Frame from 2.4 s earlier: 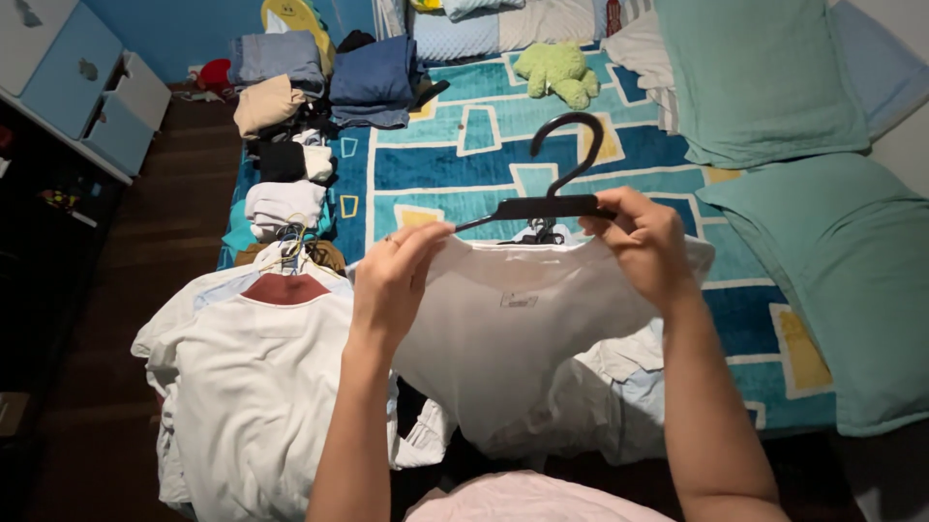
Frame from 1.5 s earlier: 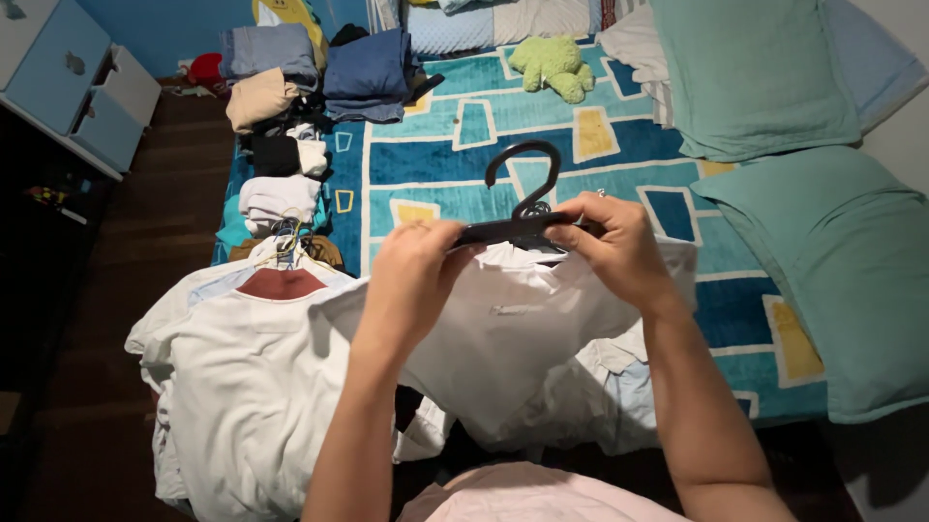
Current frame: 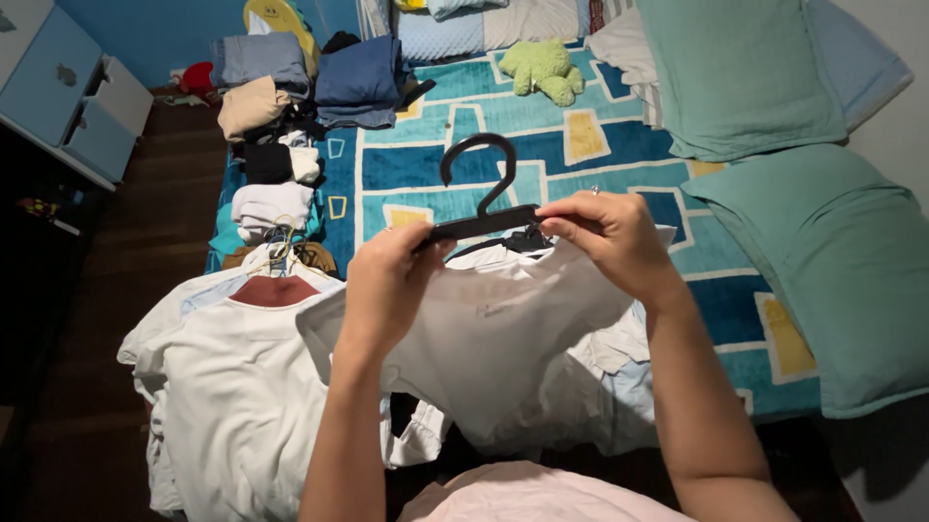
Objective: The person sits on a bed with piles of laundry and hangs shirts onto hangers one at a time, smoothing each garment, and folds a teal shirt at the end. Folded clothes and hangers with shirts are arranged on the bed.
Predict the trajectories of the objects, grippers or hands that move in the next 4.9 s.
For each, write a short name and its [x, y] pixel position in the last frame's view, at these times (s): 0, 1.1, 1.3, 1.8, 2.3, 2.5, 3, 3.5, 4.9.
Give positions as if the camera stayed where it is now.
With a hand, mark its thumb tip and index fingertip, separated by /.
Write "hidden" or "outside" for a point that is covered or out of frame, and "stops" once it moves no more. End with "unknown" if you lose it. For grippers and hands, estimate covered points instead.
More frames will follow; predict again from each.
white textured T-shirt on black hanger: [493, 342] [510, 333] [494, 346] [394, 389] outside outside [292, 407] [293, 383] [282, 357]
left hand: [447, 245]/[437, 241] [395, 275]/[377, 244] [391, 272]/[384, 255] [222, 378]/[193, 391] outside outside [185, 321]/[185, 311] [217, 286]/[214, 282] [394, 331]/[377, 296]
right hand: [549, 226]/[546, 213] [591, 216]/[586, 201] [583, 237]/[575, 210] [501, 265]/[491, 248] outside [318, 490]/[289, 476] [365, 331]/[362, 322] [358, 295]/[357, 286] [432, 329]/[429, 314]

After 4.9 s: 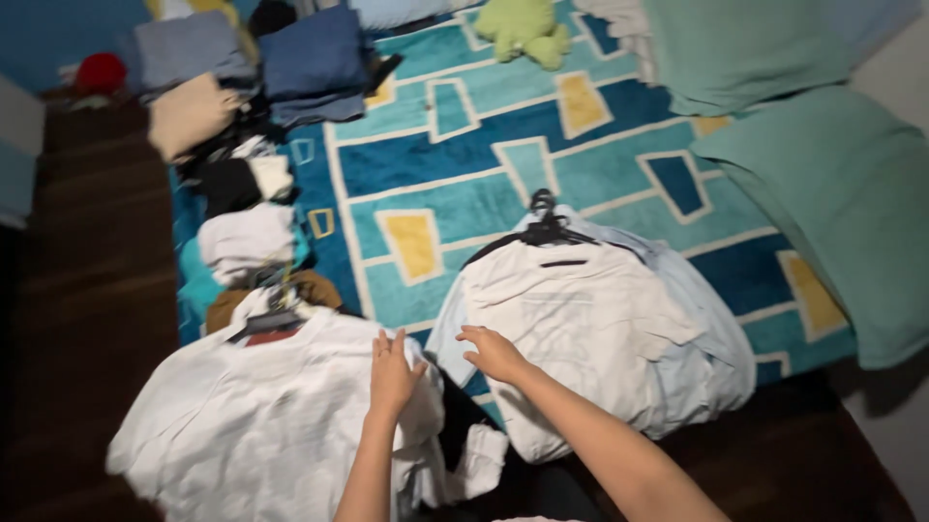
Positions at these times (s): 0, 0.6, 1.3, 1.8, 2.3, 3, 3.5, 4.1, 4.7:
white printed T-shirt on black hanger: [566, 331] [566, 331] [566, 331] [589, 310] [615, 317] [653, 360] [755, 418] [757, 418] [814, 451]
left hand: [424, 364]/[397, 328] [567, 323]/[548, 284] [562, 325]/[535, 302] [563, 326]/[537, 309] [563, 305]/[536, 272] [580, 297]/[562, 296] [638, 317]/[625, 315] [610, 302]/[591, 307] [661, 296]/[631, 297]
right hand: [466, 356]/[459, 338] [574, 312]/[568, 298] [579, 259]/[579, 234] [583, 258]/[588, 234] [604, 274]/[600, 268] [644, 276]/[640, 267] [704, 283]/[703, 267] [745, 244]/[726, 226] [733, 271]/[726, 229]

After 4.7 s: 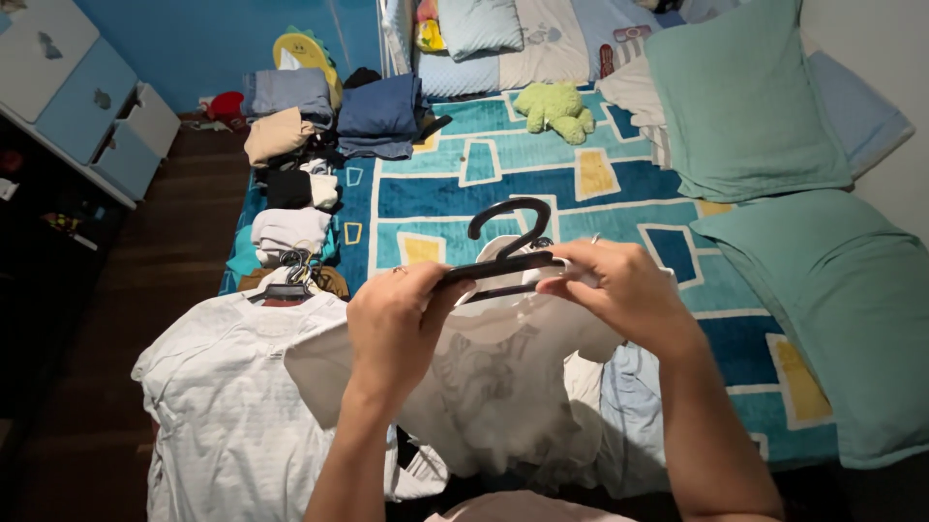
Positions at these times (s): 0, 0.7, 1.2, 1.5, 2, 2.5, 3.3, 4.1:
white printed T-shirt on black hanger: [493, 377] [500, 350] [499, 333] [486, 329] [460, 327] [468, 310] [450, 313] outside
left hand: [469, 284]/[449, 282] [336, 296]/[332, 282] [304, 281]/[310, 266] [296, 246]/[280, 239] [417, 208]/[399, 206] [393, 206]/[378, 197] [358, 209]/[336, 211] unknown
right hand: [540, 282]/[540, 249] [636, 209]/[640, 201] [635, 182]/[642, 176] [624, 171]/[627, 164] [593, 221]/[592, 201] [672, 169]/[669, 174] [590, 205]/[583, 191] [345, 412]/[338, 406]

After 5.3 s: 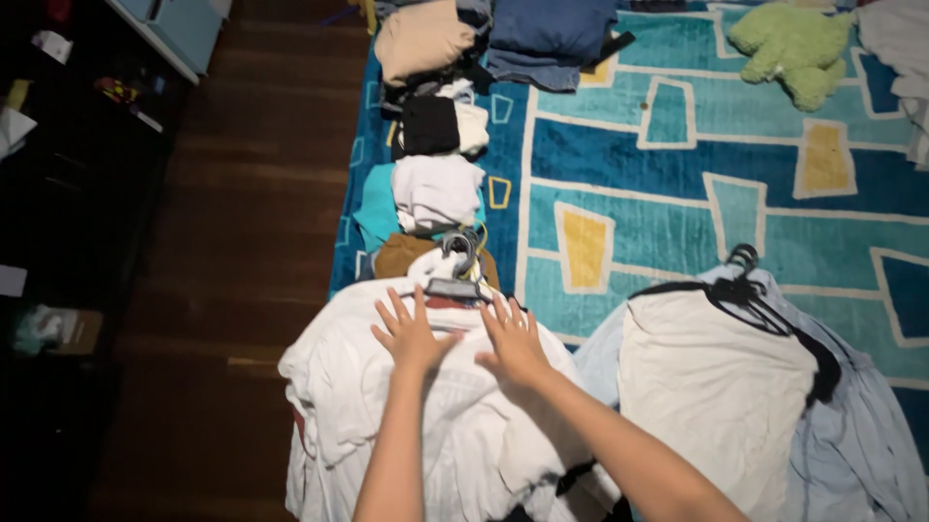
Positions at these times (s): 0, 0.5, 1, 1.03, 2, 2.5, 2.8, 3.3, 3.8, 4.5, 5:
cream long-sleeved shirt on black hanger: [711, 391] [711, 391] [711, 391] [711, 391] [711, 391] [711, 391] [711, 391] [726, 408] [805, 454] outside outside
left hand: [459, 331]/[413, 282] [468, 352]/[418, 286] [471, 354]/[422, 290] [471, 354]/[422, 292] [586, 402]/[560, 361] [702, 405]/[698, 368] [708, 396]/[705, 364] [681, 413]/[667, 385] [728, 371]/[721, 317] [916, 456]/[905, 437] outside
right hand: [480, 357]/[486, 303] [485, 362]/[481, 307] [499, 365]/[488, 316] [502, 368]/[490, 319] [632, 431]/[620, 396] [723, 407]/[711, 383] [740, 367]/[736, 338] [731, 341]/[741, 329] [771, 376]/[780, 372] outside outside

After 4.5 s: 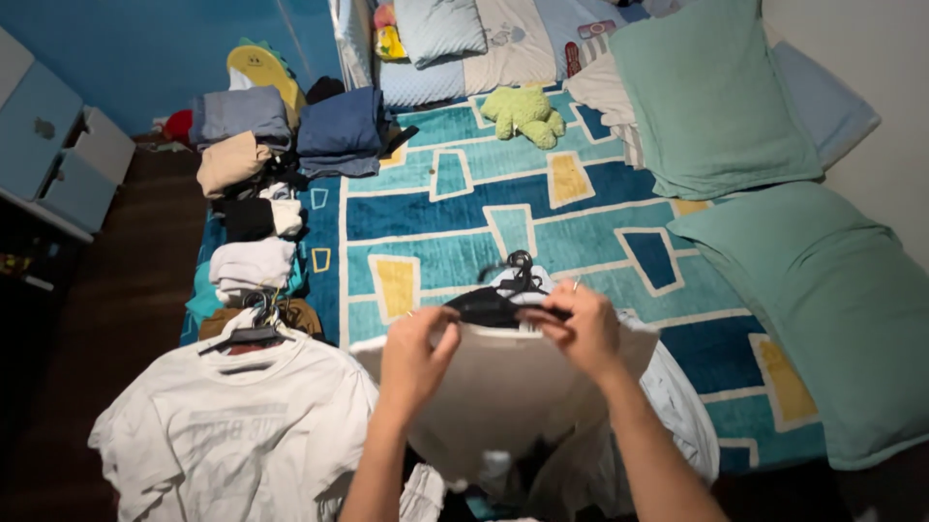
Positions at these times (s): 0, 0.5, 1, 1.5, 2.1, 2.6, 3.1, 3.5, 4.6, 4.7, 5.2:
cream long-sleeved shirt on black hanger: [501, 391] [492, 377] [488, 420] [456, 387] [453, 395] [445, 382] [461, 380] [528, 282] [581, 238] [574, 293] [514, 360]
left hand: [456, 326]/[454, 317] [430, 330]/[438, 322] [436, 327]/[431, 308] [412, 309]/[399, 304] [433, 306]/[420, 300] [425, 294]/[414, 290] [392, 304]/[357, 279] [354, 315]/[354, 326] [363, 411]/[335, 383] [371, 374]/[330, 328] [479, 250]/[453, 247]
right hand: [520, 318]/[540, 312] [528, 314]/[513, 299] [521, 312]/[509, 293] [569, 303]/[566, 283] [471, 356]/[472, 338] [456, 340]/[464, 330] [519, 223]/[515, 218] [697, 114]/[700, 111] [747, 74]/[739, 82] [684, 90]/[678, 98] [539, 253]/[557, 222]

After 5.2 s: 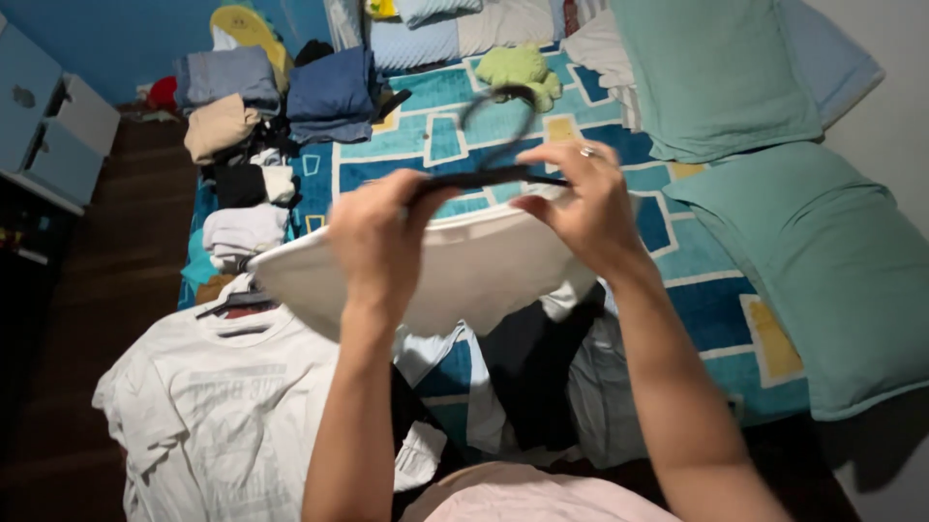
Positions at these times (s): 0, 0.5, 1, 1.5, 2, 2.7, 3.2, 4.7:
cream long-sleeved shirt on black hanger: [472, 276] [425, 268] [433, 287] [325, 383] outside [230, 403] [241, 394] [220, 374]
left hand: [452, 189]/[427, 187] [363, 159]/[335, 172] [387, 205]/[366, 213] [244, 367]/[215, 387] outside [179, 319]/[159, 321] [214, 293]/[197, 296] [323, 360]/[282, 326]
right hand: [512, 196]/[529, 162] [541, 279]/[554, 276] [566, 206]/[598, 154] [441, 299]/[437, 286] [278, 517]/[271, 509] [296, 343]/[305, 342] [308, 315]/[314, 310] [345, 350]/[339, 322]

